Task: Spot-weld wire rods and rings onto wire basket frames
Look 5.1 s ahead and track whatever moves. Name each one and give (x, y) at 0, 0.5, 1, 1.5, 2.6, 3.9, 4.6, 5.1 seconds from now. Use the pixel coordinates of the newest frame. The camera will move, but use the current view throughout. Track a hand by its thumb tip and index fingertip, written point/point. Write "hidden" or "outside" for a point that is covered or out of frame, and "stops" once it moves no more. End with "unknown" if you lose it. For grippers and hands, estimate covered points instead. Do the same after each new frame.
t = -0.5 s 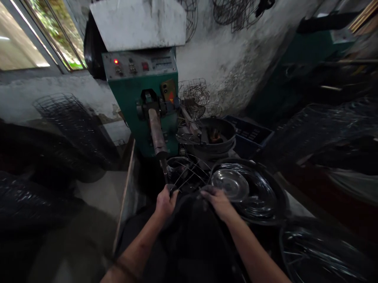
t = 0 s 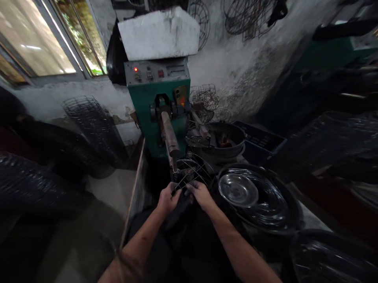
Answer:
left hand: (180, 190)/(180, 189) (176, 186)/(176, 185) (174, 182)/(174, 182) (175, 178)/(175, 177) (176, 184)/(176, 185) (174, 179)/(173, 179) (169, 176)/(168, 177) (170, 174)/(169, 175)
right hand: (186, 185)/(188, 189) (180, 180)/(183, 185) (178, 177)/(182, 182) (178, 174)/(182, 178) (182, 181)/(183, 184) (176, 174)/(178, 179) (171, 174)/(173, 176) (172, 179)/(174, 178)

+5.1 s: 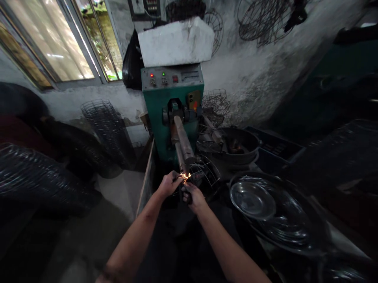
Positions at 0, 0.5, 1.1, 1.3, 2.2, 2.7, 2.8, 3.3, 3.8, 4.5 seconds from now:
round wire basket frame: (198, 174) (193, 184) (176, 205) (170, 210) (153, 227) (164, 234) (167, 238) (160, 218) (161, 245) (174, 231)
left hand: (181, 178)/(179, 178) (168, 186)/(167, 191) (175, 196)/(175, 195) (161, 200)/(161, 197) (140, 209)/(141, 207) (148, 207)/(141, 215) (148, 200)/(143, 211) (147, 208)/(152, 199) (143, 210)/(148, 203) (164, 196)/(165, 194)
right hand: (183, 183)/(185, 183) (179, 208)/(180, 208) (189, 197)/(183, 190) (177, 200)/(172, 196) (160, 234)/(163, 240) (177, 205)/(167, 200) (182, 198)/(170, 194) (158, 228)/(148, 216) (177, 211)/(167, 204) (195, 200)/(187, 198)

